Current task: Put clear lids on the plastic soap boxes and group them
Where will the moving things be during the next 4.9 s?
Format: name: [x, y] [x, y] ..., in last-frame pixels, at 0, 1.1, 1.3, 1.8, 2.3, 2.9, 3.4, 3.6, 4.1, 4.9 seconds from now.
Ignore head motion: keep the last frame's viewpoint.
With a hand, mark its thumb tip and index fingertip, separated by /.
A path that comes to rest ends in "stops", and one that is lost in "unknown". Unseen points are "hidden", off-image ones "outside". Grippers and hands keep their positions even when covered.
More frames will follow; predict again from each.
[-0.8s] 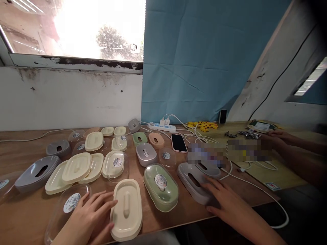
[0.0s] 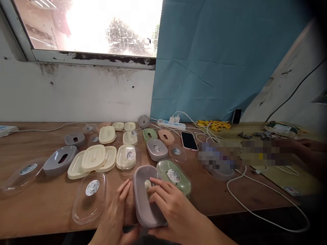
clear lid with sticker: [90, 197] [122, 190] [144, 189] [145, 190] [145, 186] [148, 189] [147, 191] [146, 191] [145, 190] [143, 190]
left hand: [134, 217]/[130, 183] [131, 201]/[128, 176] [147, 207]/[144, 177] [145, 208]/[150, 184] [142, 208]/[148, 185] [146, 211]/[141, 179] [144, 222]/[142, 183] [142, 221]/[140, 183] [139, 215]/[139, 190] [136, 221]/[141, 192]
right hand: [149, 239]/[149, 208] [147, 230]/[149, 185] [146, 226]/[150, 184] [147, 228]/[149, 186] [147, 222]/[145, 189] [152, 231]/[153, 175] [152, 233]/[151, 182] [151, 231]/[149, 185] [150, 228]/[147, 192] [150, 224]/[146, 193]

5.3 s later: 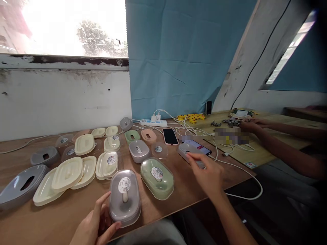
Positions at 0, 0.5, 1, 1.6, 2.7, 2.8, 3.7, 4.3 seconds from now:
gray slotted soap box shell: [125, 198] [139, 180] stops
clear lid with sticker: [125, 193] [139, 176] stops
gray slotted soap box shell: [192, 154] [190, 153] [101, 211] [112, 209] [103, 213] [106, 212] [99, 214] [101, 212]
cream soap box tray: [67, 174] [67, 174] [67, 174] [65, 176] [102, 210] [106, 209] hidden hidden
clear lid with sticker: [111, 164] [111, 164] [111, 164] [111, 164] [111, 164] [111, 164] [99, 196] [101, 206]
left hand: [114, 219]/[112, 191] [104, 213]/[105, 229] outside [65, 191]/[69, 185] outside/[101, 200] outside/[104, 203] [105, 243]/[75, 196] [105, 244]/[85, 193]
right hand: [191, 158]/[187, 157] [190, 154]/[194, 154] outside/[104, 237] [122, 235]/[112, 216] outside/[99, 236] [110, 212]/[101, 203] [104, 207]/[85, 205] [105, 235]/[86, 230]

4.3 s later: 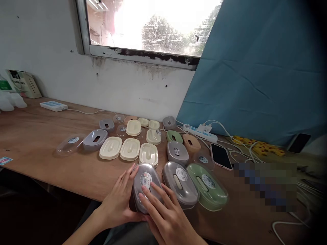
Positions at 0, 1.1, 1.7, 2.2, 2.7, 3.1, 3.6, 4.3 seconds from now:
gray slotted soap box shell: [147, 190] [177, 181] [186, 182] [182, 182] stops
clear lid with sticker: [147, 185] [178, 176] [186, 177] [182, 177] stops
cream soap box tray: [149, 154] [149, 154] [149, 154] [150, 153] [147, 177] [150, 185] [150, 185] [149, 181]
clear lid with sticker: [70, 144] [70, 144] [72, 143] [78, 129] [143, 141] [131, 159] stops
gray slotted soap box shell: [95, 140] [95, 140] [95, 140] [95, 140] [95, 140] [95, 140] [113, 154] [148, 183]
left hand: [145, 218]/[139, 167] [130, 168]/[134, 163] [83, 143]/[73, 140] [82, 131]/[70, 128] [143, 149]/[137, 140] [126, 164]/[123, 156] unknown
right hand: [152, 211]/[140, 197] [178, 197]/[174, 178] [171, 193]/[166, 180] [149, 170]/[147, 157] [148, 198]/[142, 191] [155, 207]/[147, 200] [158, 211]/[150, 204] [158, 211]/[152, 192]

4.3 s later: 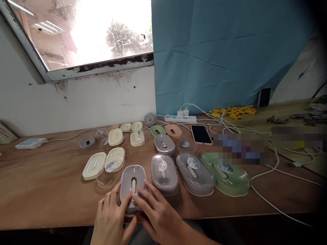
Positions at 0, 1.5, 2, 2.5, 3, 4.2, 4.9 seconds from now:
clear lid with sticker: [110, 173] [107, 174] [111, 169] [108, 167] [127, 184] [129, 182] [129, 182]
gray slotted soap box shell: [133, 189] [129, 188] [126, 188] [126, 189] [124, 190] [128, 187] [129, 187]
left hand: [132, 211]/[133, 192] [118, 186]/[113, 171] [115, 180]/[105, 164] [113, 176]/[105, 168] [140, 210]/[130, 181] [123, 188]/[121, 171] [96, 168]/[81, 163]
right hand: [142, 213]/[132, 196] [144, 209]/[132, 190] [143, 206]/[134, 188] [143, 207]/[135, 189] [142, 205]/[135, 185] [140, 205]/[136, 179] [148, 209]/[136, 195]

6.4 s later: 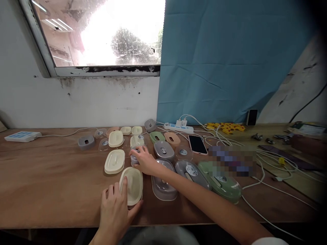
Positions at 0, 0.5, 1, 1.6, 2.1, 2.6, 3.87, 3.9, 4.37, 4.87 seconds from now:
clear lid with sticker: [137, 156] [144, 153] stops
gray slotted soap box shell: [137, 159] [144, 156] stops
cream soap box tray: [131, 186] [130, 188] [132, 188] [134, 182] [136, 183] [137, 183] hidden hidden hidden hidden
gray slotted soap box shell: [163, 150] [162, 150] [157, 134] [133, 185] [136, 186] [136, 186] [135, 183] [136, 183] [118, 188] [75, 180]
clear lid with sticker: [138, 140] [138, 140] [138, 140] [138, 140] [138, 140] [140, 138] [134, 179] [134, 179] [118, 182] [74, 175]
green soap box with clear lid: [221, 181] [221, 181] [221, 181] [221, 181] [221, 181] [221, 181] [221, 181] [221, 181] [221, 181] [218, 175]
left hand: [137, 196]/[126, 177] [128, 206]/[127, 193] [127, 206]/[123, 187] [109, 174]/[110, 165] [124, 155]/[121, 153] [147, 136]/[143, 134] [140, 189]/[136, 172] [141, 190]/[136, 172] [123, 192]/[121, 177] [77, 178]/[76, 169]
right hand: [135, 165]/[130, 156] [170, 158]/[163, 155] [164, 139]/[160, 137] [136, 204]/[128, 198] [140, 209]/[130, 196] [136, 209]/[132, 198] [147, 206]/[145, 185] [147, 206]/[145, 185] [145, 210]/[140, 188] [210, 178]/[207, 169]

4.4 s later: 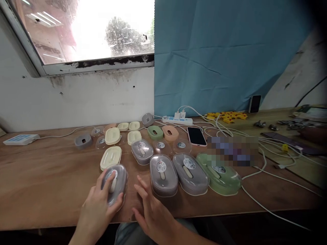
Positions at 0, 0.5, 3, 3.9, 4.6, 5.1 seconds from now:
gray slotted soap box shell: [163, 176] [163, 176] hidden [82, 176] stops
clear lid with sticker: [162, 171] [162, 171] hidden [81, 172] stops
gray slotted soap box shell: [114, 185] [72, 180] [57, 176] stops
clear lid with sticker: [113, 180] [70, 175] [58, 170] stops
green soap box with clear lid: [219, 174] [214, 168] [126, 175] stops
clear lid with sticker: [161, 148] [161, 148] [161, 151] [167, 153] stops
pink slotted soap box shell: [170, 133] [170, 133] [170, 133] [170, 130] [179, 130] [176, 131]
cream soap box tray: [111, 158] [111, 158] [111, 158] [112, 150] [109, 133] [166, 188]
cream soap box tray: [112, 135] [112, 135] [112, 135] [115, 136] [114, 129] [116, 144]
left hand: [119, 190]/[117, 174] [73, 178]/[72, 169] unknown
right hand: [140, 206]/[135, 185] [206, 171]/[204, 162] [158, 154]/[157, 143] [168, 139]/[169, 133] [176, 130]/[178, 130] [180, 135]/[177, 136]

